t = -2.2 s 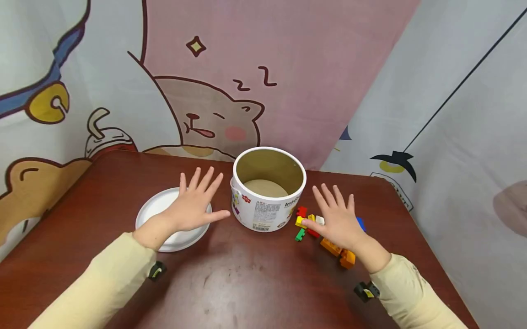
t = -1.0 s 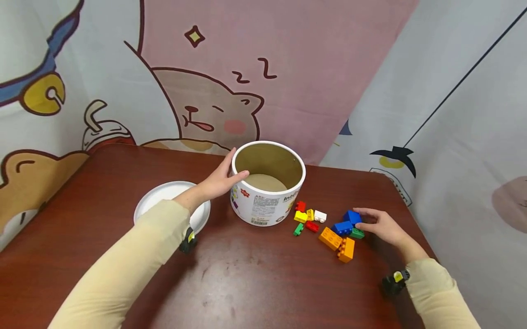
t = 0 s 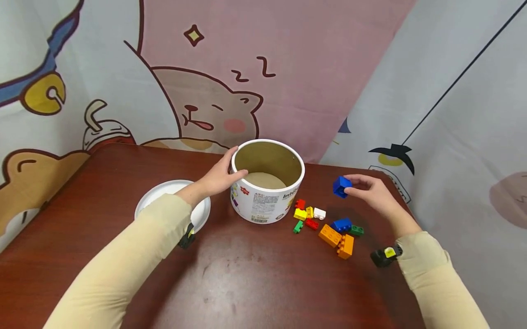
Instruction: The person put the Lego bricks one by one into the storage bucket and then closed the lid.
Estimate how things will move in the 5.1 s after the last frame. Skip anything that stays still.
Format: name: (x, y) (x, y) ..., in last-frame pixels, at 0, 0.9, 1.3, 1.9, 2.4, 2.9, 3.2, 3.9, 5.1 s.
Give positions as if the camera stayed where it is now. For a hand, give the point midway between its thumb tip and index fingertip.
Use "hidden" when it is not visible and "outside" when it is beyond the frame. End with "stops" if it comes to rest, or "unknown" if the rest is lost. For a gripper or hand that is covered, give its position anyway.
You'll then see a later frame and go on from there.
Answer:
blue square brick: (342, 186) (276, 164) (262, 185) stops
dark green brick: (357, 230) (357, 230) (357, 230) (357, 230) (358, 229) (358, 220) (355, 201) (308, 162) hidden
right hand: (351, 183) (282, 160) (293, 156) (355, 200) (363, 231) (365, 222) (363, 204) (313, 165) (344, 198)

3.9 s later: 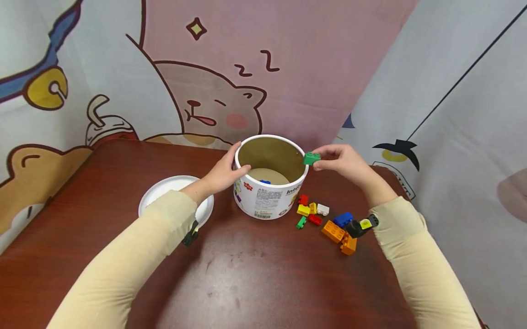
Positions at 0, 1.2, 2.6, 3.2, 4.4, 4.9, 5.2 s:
long blue brick: (343, 219) (343, 219) (339, 195) (316, 159) (265, 179) stops
right hand: (317, 162) (347, 195) (350, 193) (326, 157) (336, 169) (355, 221) (355, 235)

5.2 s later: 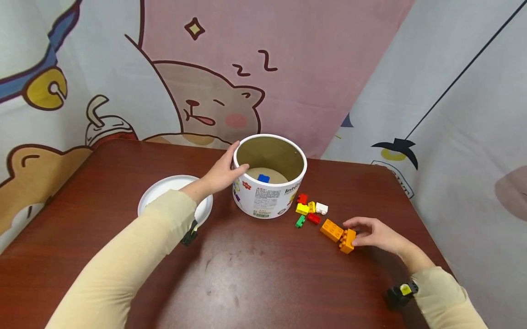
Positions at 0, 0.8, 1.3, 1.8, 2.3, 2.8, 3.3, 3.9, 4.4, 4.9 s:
orange brick: (348, 241) (351, 246) (350, 218) (327, 173) (292, 156) (264, 178) stops
orange brick: (332, 230) (332, 230) (332, 230) (332, 230) (332, 230) (332, 230) (332, 230) (331, 229) (334, 227) (339, 214)
right hand: (354, 234) (359, 244) (357, 215) (335, 171) (302, 154) (301, 150) (342, 189) (338, 225) (338, 229) (345, 213)

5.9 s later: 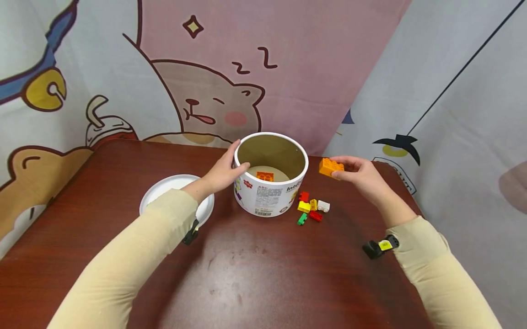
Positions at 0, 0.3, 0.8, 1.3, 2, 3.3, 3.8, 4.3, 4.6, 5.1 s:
orange brick: (331, 168) (313, 155) (284, 158) hidden hidden hidden hidden hidden hidden hidden
white brick: (324, 206) (324, 206) (324, 206) (324, 206) (324, 206) (329, 193) (331, 167) (309, 151) (293, 148) hidden
right hand: (336, 166) (319, 155) (290, 156) (293, 153) (334, 195) (335, 194) (336, 170) (314, 152) (300, 149) (310, 150)

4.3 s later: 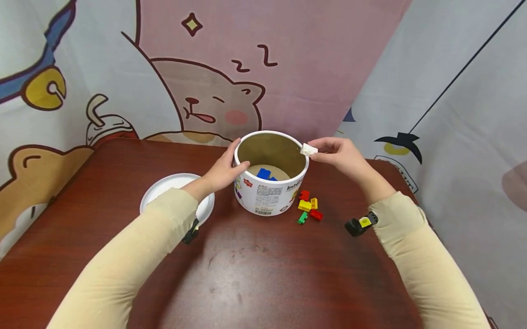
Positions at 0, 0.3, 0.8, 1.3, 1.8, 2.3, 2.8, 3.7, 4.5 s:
white brick: (309, 150) (293, 146) hidden hidden hidden hidden hidden hidden hidden
flat red brick: (316, 215) (316, 215) (316, 215) (316, 215) (316, 215) (316, 213) (323, 203) (318, 157) (275, 176)
right hand: (314, 151) (301, 147) (311, 149) (327, 191) (324, 214) (325, 217) (329, 204) (324, 158) (290, 149)

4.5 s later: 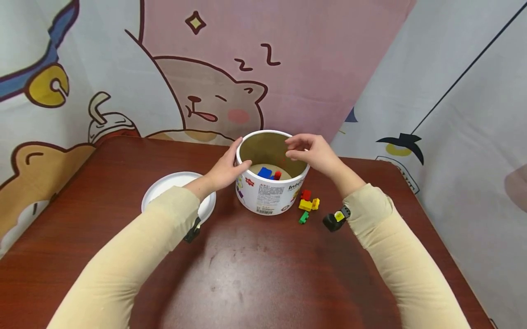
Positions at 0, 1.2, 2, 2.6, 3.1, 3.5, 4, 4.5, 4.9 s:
small yellow brick: (315, 204) (315, 203) (318, 199) (330, 185) (332, 169) (320, 155) (293, 151) hidden hidden
right hand: (293, 149) (323, 201) (324, 200) (336, 185) (337, 168) (325, 155) (300, 151) (322, 152) (320, 184)

